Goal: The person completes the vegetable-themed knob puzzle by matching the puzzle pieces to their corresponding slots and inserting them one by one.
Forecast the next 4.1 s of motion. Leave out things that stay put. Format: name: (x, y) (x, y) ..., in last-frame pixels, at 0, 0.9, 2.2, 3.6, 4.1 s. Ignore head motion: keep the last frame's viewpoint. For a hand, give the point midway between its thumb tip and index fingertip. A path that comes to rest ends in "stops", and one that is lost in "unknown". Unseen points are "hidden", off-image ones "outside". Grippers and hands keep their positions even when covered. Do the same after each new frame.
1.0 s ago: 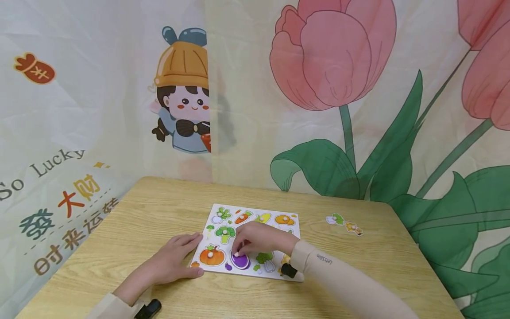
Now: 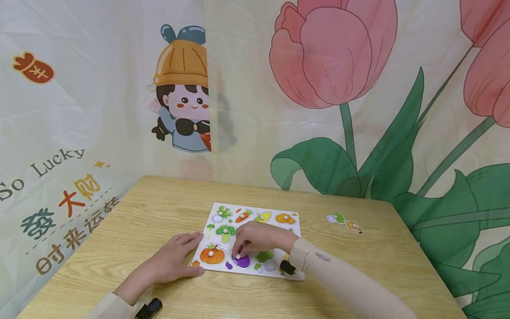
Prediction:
green and white cabbage puzzle piece: (335, 218) (335, 218) (334, 218) (331, 217) (313, 221)
right hand: (225, 254) (226, 253) (317, 212) (318, 214) (299, 218)

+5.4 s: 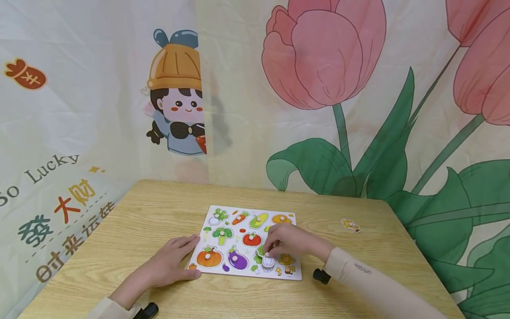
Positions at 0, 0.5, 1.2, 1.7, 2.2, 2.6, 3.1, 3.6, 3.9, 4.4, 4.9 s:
orange mushroom puzzle piece: (351, 225) (351, 225) (351, 225) (351, 225) (351, 225) (351, 225) (350, 225) (350, 224) (350, 224) (350, 224) (337, 234)
right hand: (254, 253) (250, 257) (250, 258) (251, 258) (250, 258) (265, 244) (309, 225) (331, 221) (333, 221) (334, 222) (322, 231)

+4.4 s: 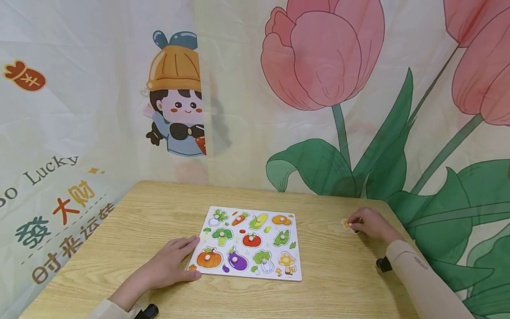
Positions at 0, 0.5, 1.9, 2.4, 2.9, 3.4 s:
orange mushroom puzzle piece: (350, 224) (337, 234) (293, 260) (288, 261) (287, 262) hidden
right hand: (334, 222) (322, 232) (280, 254) (274, 257) (272, 258) unknown

